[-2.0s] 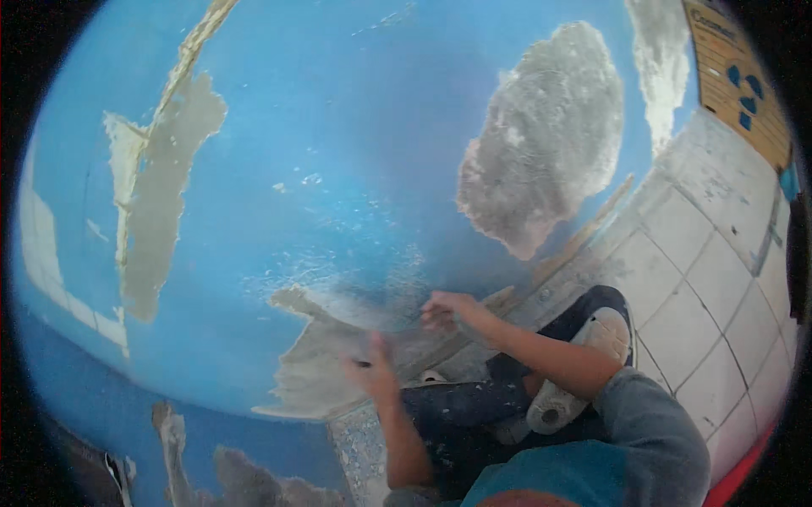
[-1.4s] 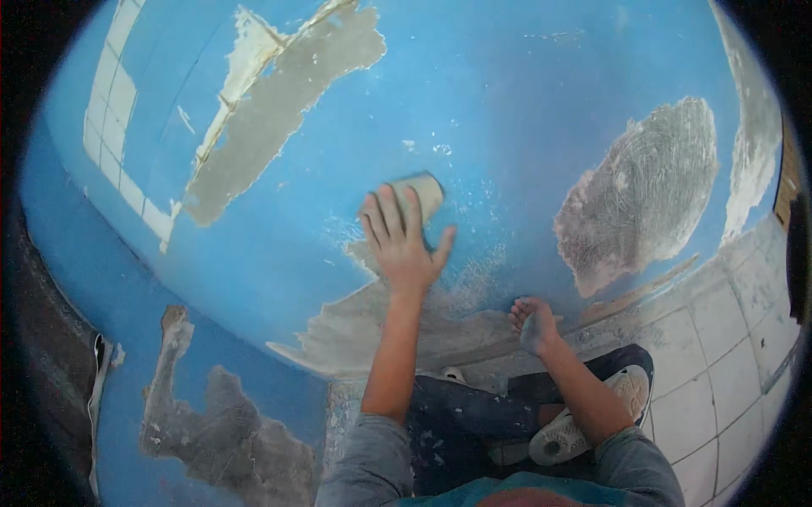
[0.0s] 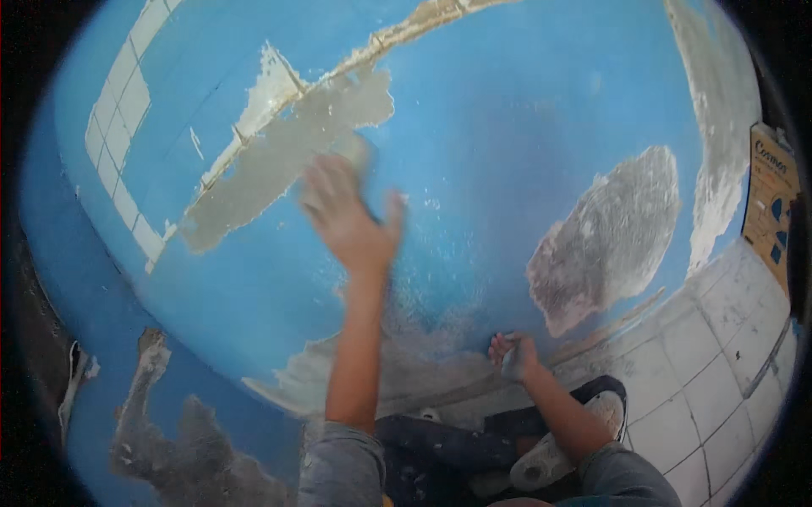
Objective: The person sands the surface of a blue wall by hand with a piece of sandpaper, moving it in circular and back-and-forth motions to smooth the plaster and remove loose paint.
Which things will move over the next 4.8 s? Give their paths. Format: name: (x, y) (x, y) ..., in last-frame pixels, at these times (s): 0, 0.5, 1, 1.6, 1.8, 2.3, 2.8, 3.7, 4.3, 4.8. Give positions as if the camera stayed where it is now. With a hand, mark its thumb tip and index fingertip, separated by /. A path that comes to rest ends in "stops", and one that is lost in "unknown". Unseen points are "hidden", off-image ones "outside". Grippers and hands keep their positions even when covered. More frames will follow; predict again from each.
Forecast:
folded piece of sandpaper: (346, 160) (303, 153) (464, 367) (562, 281) (584, 241) (514, 280) (521, 227) (494, 209) (458, 247) (406, 306)
left hand: (394, 187)/(337, 153) (355, 171)/(302, 143) (450, 376)/(459, 379) (412, 363)/(382, 350) (420, 367)/(381, 362) (420, 366)/(380, 365) unknown
right hand: (509, 335)/(499, 335) (512, 335)/(495, 334) (482, 337)/(468, 349) (545, 285)/(582, 272) (550, 255)/(590, 241) (501, 298)/(546, 265) (474, 265)/(531, 224) (427, 267)/(450, 214) (436, 315)/(445, 265) (426, 332)/(420, 285)

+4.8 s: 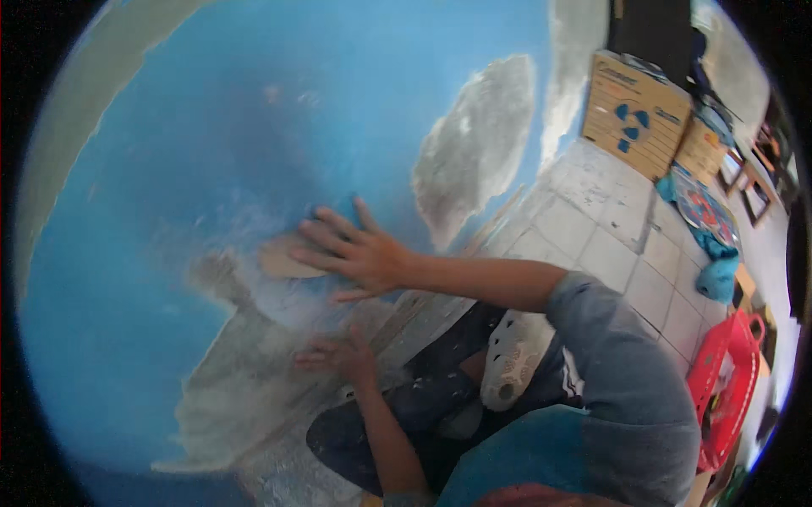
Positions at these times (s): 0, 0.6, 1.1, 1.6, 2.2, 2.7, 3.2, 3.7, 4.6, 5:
folded piece of sandpaper: (292, 256) (390, 195) (394, 249) (415, 310) (425, 330) (422, 333) (426, 330) (430, 332) (423, 334) (407, 254)
right hand: (326, 282)/(305, 220) (374, 246)/(386, 203) (408, 278)/(405, 262) (432, 317)/(428, 323) (434, 312)/(430, 325) (425, 317)/(421, 312) (428, 313)/(426, 302) (428, 317)/(423, 325) (429, 330)/(426, 327) (420, 266)/(406, 248)

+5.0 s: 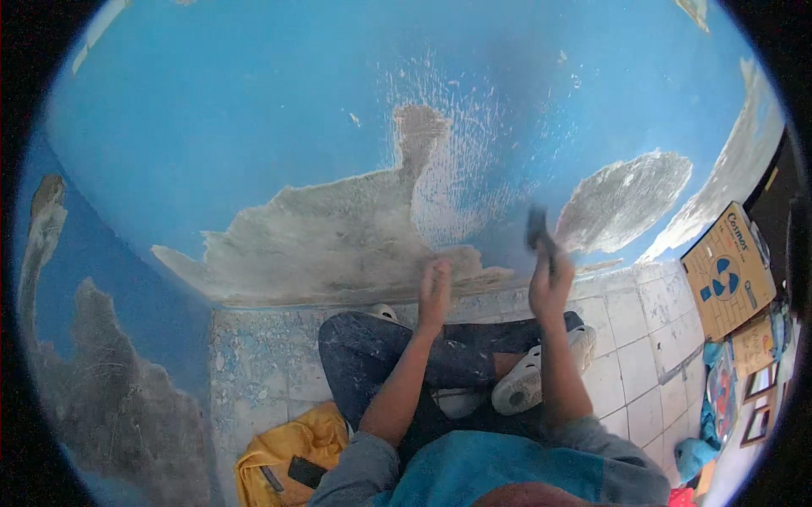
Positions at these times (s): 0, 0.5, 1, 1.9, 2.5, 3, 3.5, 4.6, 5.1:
folded piece of sandpaper: (538, 231) (464, 238) (475, 247) (472, 244) (466, 231) (480, 223) (491, 189) (570, 143) (508, 184)
left hand: (456, 276)/(453, 267) (381, 268)/(395, 266) (388, 269)/(390, 269) (396, 266)/(402, 267) (393, 263)/(402, 266) (390, 264)/(404, 268) (385, 265)/(393, 268) (411, 284)/(411, 286) (394, 181)/(352, 160)
right hand: (541, 246)/(540, 227) (447, 266)/(459, 232) (455, 265)/(476, 233) (453, 265)/(464, 229) (453, 262)/(458, 231) (465, 247)/(478, 212) (465, 220)/(484, 175) (528, 183)/(571, 140) (490, 202)/(515, 168)

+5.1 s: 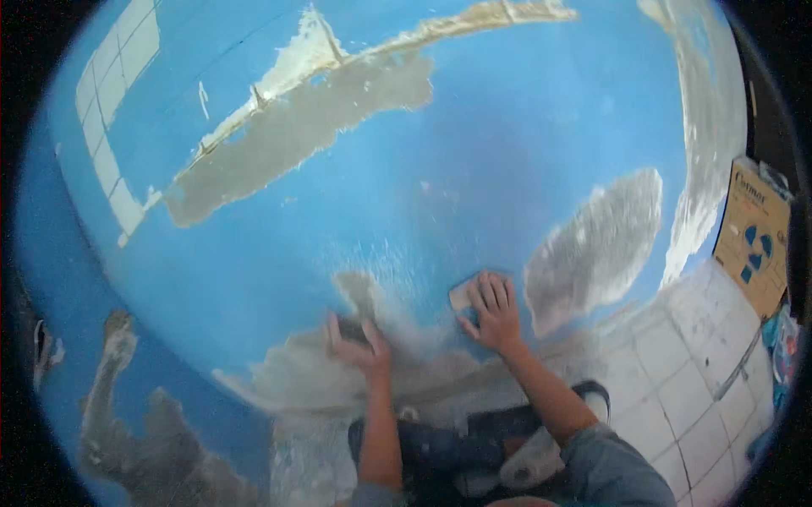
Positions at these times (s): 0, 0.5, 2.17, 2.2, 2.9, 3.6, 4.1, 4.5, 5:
folded piece of sandpaper: (471, 293) (485, 314) (443, 216) (452, 208) (444, 225) (448, 289) (451, 281) (454, 273) (457, 316)
left hand: (365, 322)/(333, 314) (402, 336)/(368, 322) (445, 355)/(398, 343) (450, 353)/(404, 340) (441, 379)/(380, 367) (442, 380)/(382, 368) (448, 378)/(386, 366) (443, 375)/(383, 362) (440, 373)/(385, 361)
right hand: (461, 312)/(470, 279) (473, 339)/(483, 307) (430, 282)/(445, 223) (428, 266)/(446, 205) (420, 282)/(438, 222) (421, 321)/(442, 283) unknown

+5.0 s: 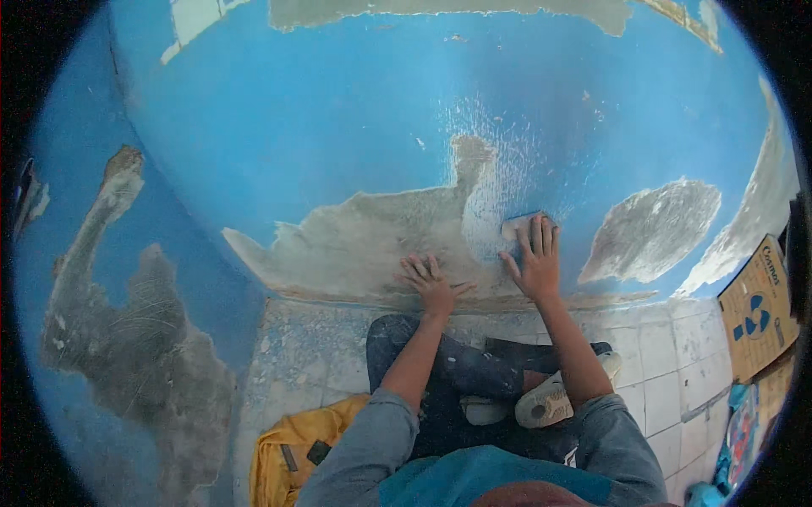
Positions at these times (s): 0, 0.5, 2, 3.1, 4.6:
folded piece of sandpaper: (523, 227) (513, 243) (518, 253) (514, 260) (566, 163)
left hand: (474, 283)/(427, 253) (501, 102)/(483, 52) (463, 233)/(444, 207) (455, 249)/(436, 226) (458, 260)/(448, 240)
right hand: (505, 254)/(520, 224) (501, 271)/(510, 243) (502, 281)/(518, 254) (500, 275)/(509, 254) (519, 201)/(571, 158)

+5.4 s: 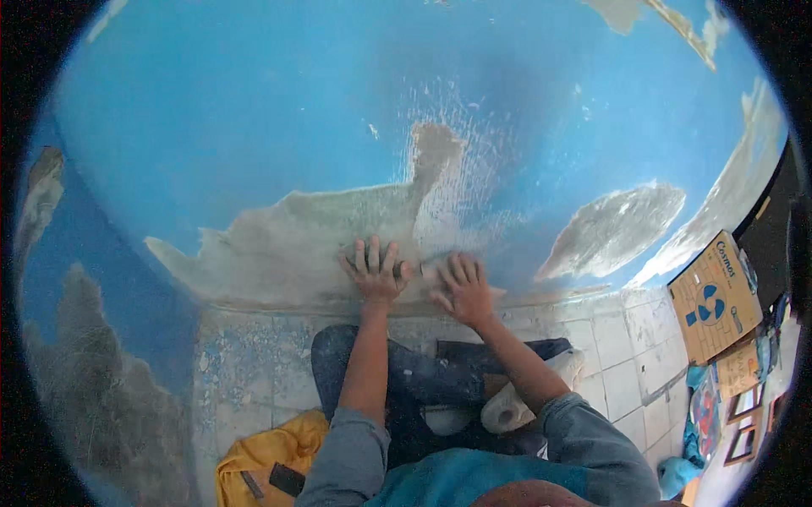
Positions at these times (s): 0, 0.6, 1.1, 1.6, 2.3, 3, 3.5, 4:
folded piece of sandpaper: (449, 270) (455, 285) (441, 280) (479, 182) (482, 202) (482, 205) (512, 1) (503, 131)
left hand: (406, 261)/(396, 240) (423, 297)/(410, 275) (461, 288)/(445, 288) (499, 216)/(497, 179) (499, 228)/(495, 194) (499, 227)/(495, 196) (543, 67)/(525, 10) (532, 171)/(510, 124)
right hand: (434, 297)/(441, 262) (454, 299)/(455, 291) (480, 283)/(468, 284) (501, 293)/(493, 288) (506, 291)/(492, 288) (502, 287)/(492, 285) (526, 290)/(510, 282) (537, 297)/(512, 283)

